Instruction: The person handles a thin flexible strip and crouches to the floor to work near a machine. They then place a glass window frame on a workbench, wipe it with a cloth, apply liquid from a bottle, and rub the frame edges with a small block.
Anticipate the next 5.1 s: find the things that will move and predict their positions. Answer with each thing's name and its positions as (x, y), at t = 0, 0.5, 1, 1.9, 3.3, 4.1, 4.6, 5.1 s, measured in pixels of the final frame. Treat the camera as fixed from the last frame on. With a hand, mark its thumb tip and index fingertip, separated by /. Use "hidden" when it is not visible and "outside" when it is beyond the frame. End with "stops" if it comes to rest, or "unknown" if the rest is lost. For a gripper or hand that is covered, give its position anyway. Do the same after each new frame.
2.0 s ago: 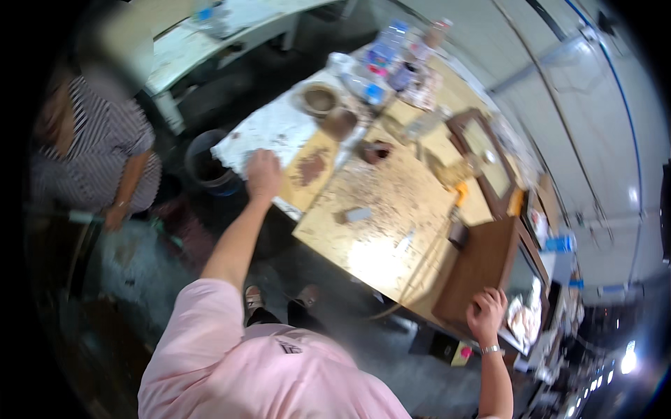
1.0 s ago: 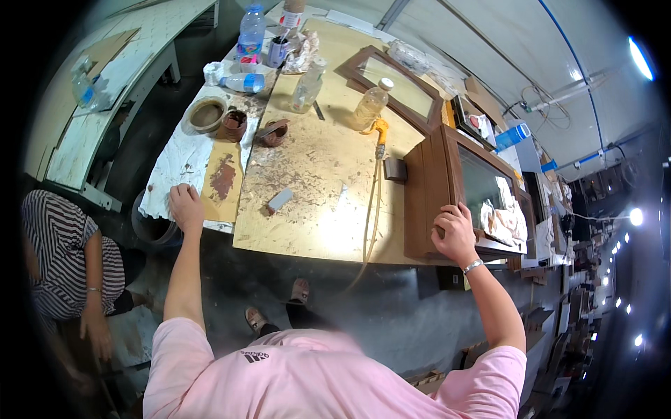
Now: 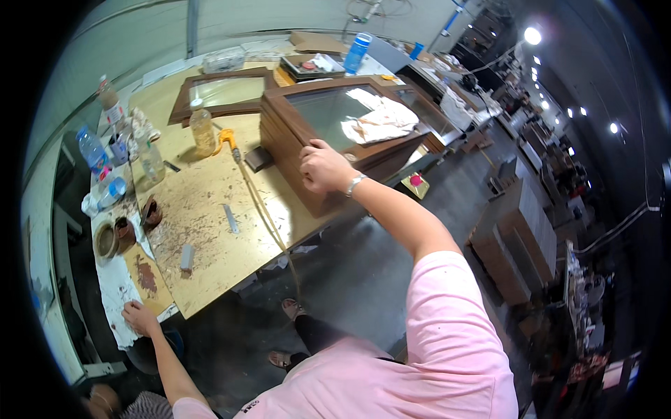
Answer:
wooden frame with glass pane and hinge holes: (344, 115) (344, 115) (344, 115) (342, 124) (341, 123) (340, 126) (340, 127) (330, 128)
left hand: (134, 302)/(132, 305) (120, 293)/(117, 291) (281, 159)/(271, 158) (310, 164)/(296, 160) (321, 199)/(310, 182) (323, 202)/(304, 188) (323, 201)/(308, 188) (299, 212)/(288, 204)
right hand: (308, 180)/(312, 177) (301, 185)/(304, 178) (346, 142)/(342, 132) (386, 105)/(393, 113) (387, 106)/(395, 112) (387, 105)/(396, 110) (387, 105)/(395, 110) (379, 107)/(383, 115)

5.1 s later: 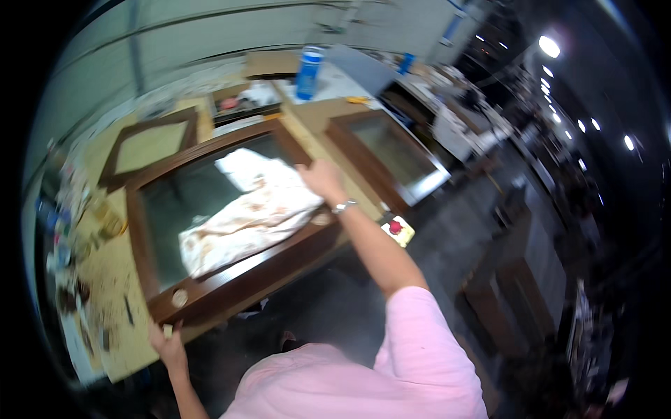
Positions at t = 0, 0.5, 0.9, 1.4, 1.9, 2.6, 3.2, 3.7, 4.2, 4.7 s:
wooden frame with glass pane and hinge holes: (220, 209) (216, 207) (215, 205) (227, 194) stops
left hand: (175, 321)/(162, 313) (150, 308)/(154, 302) (135, 306)/(134, 295) (192, 254)/(190, 225) (205, 256)/(205, 233) (220, 257)/(219, 234) (227, 264)/(224, 236) (216, 261)/(215, 241) unknown
right hand: (299, 168)/(312, 177) (305, 170)/(318, 177) (305, 170)/(317, 176) (304, 170)/(316, 175) (301, 170)/(313, 173) (302, 170)/(313, 176) (307, 172)/(319, 179) (301, 177)/(306, 168) (291, 181)/(296, 171) (291, 182)/(297, 177)

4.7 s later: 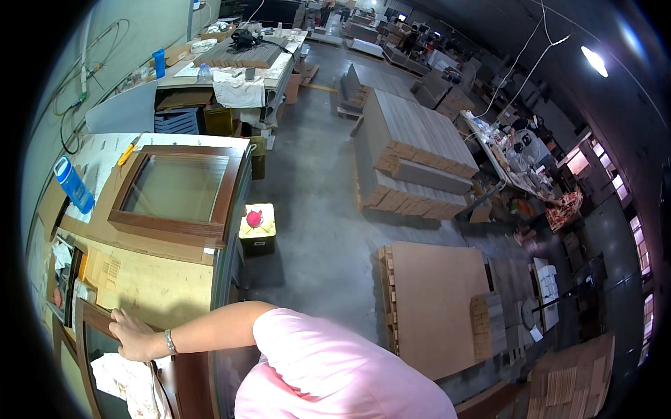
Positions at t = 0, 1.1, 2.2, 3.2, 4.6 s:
stained white cloth: (131, 385) (124, 416) stops
left hand: outside outside outside outside outside/(153, 418)

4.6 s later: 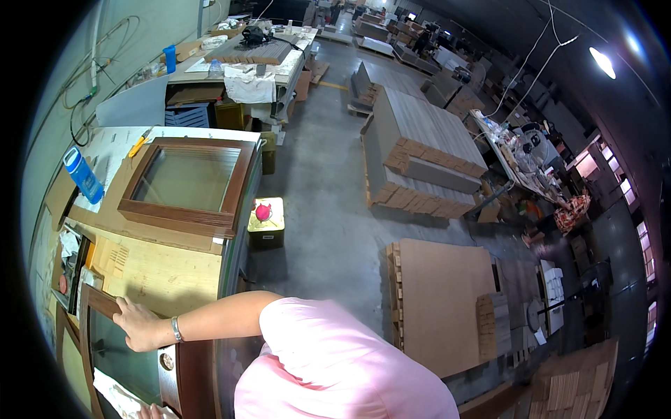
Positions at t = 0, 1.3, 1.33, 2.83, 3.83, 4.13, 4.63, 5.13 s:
stained white cloth: (123, 399) hidden hidden outside outside outside (148, 405) outside
right hand: (133, 337)/(125, 322) (137, 318)/(129, 309) (137, 317)/(128, 308) (135, 317)/(127, 309) (135, 317)/(127, 308) (135, 319)/(127, 310) (135, 321)/(128, 311) (138, 323)/(131, 314)

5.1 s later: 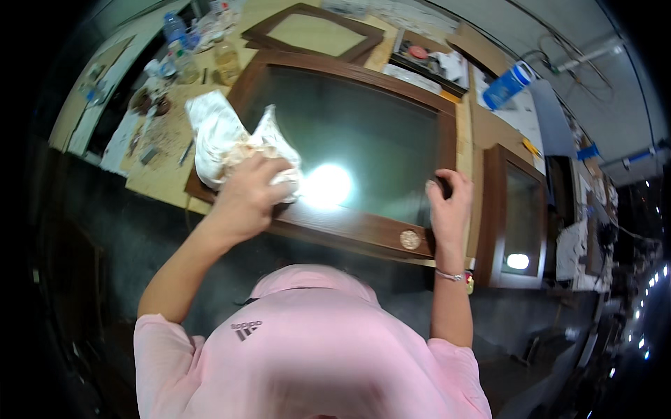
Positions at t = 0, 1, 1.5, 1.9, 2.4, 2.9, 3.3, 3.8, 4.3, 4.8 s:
stained white cloth: (239, 147) (418, 136) (328, 155) (219, 190) (186, 139) (158, 109) (174, 138) (173, 156) (182, 142) (185, 141)
white-capped bottle of yellow liquid: (226, 61) (226, 61) (226, 61) (226, 61) (226, 61) (226, 61) (226, 61) (229, 62) (193, 83) (219, 61)
left hand: (260, 189)/(286, 179) (402, 187)/(431, 182) (283, 144)/(301, 118) (126, 189)/(139, 136) (112, 199)/(119, 183) (171, 147)/(176, 109) (151, 148)/(166, 131) (160, 149)/(174, 140) (172, 124)/(182, 116) (177, 122)/(186, 116)
right hand: (431, 186)/(439, 177) (424, 236)/(443, 215) (431, 202)/(436, 163) (286, 196)/(289, 193) (273, 43)/(269, 43) (146, 74)/(149, 76) (207, 62)/(212, 65) (223, 54)/(239, 45) (184, 100)/(185, 89) (200, 94)/(204, 91)

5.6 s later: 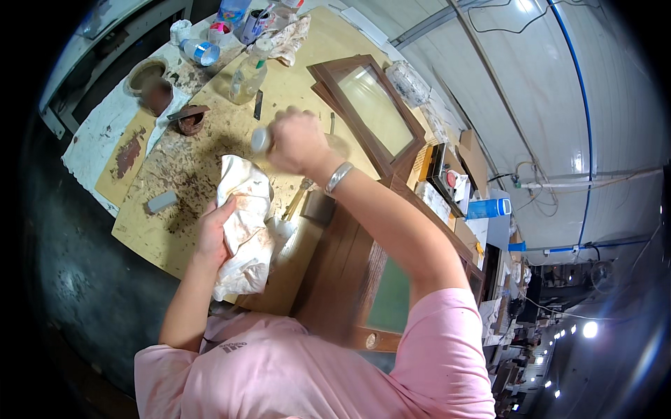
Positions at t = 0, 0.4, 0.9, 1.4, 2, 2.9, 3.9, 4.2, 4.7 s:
stained white cloth: (245, 226) (243, 232) (332, 235) (382, 219) (386, 233) (426, 251) (440, 298) (446, 293) (458, 285)
white-capped bottle of yellow liquid: (304, 146) (287, 118) (296, 118) stops
wooden frame with glass pane and hinge holes: (398, 281) (398, 281) (425, 283) (431, 288) (429, 291) (425, 296) (460, 309) (463, 316) (425, 300)
left hand: (232, 197)/(243, 185) (227, 212)/(238, 198) (355, 270)/(370, 255) (376, 235)/(389, 222) (377, 270)/(388, 257) (465, 261)/(461, 252) (426, 328)/(440, 322) (427, 319)/(444, 315) (450, 308)/(462, 303)
right hand: (273, 145)/(279, 138) (283, 117)/(298, 107) (422, 201)/(420, 211) (420, 199)/(415, 209) (418, 198)/(413, 208) (456, 290)/(448, 295) (469, 292)/(450, 298) (463, 292)/(453, 296) (437, 345)/(435, 337)

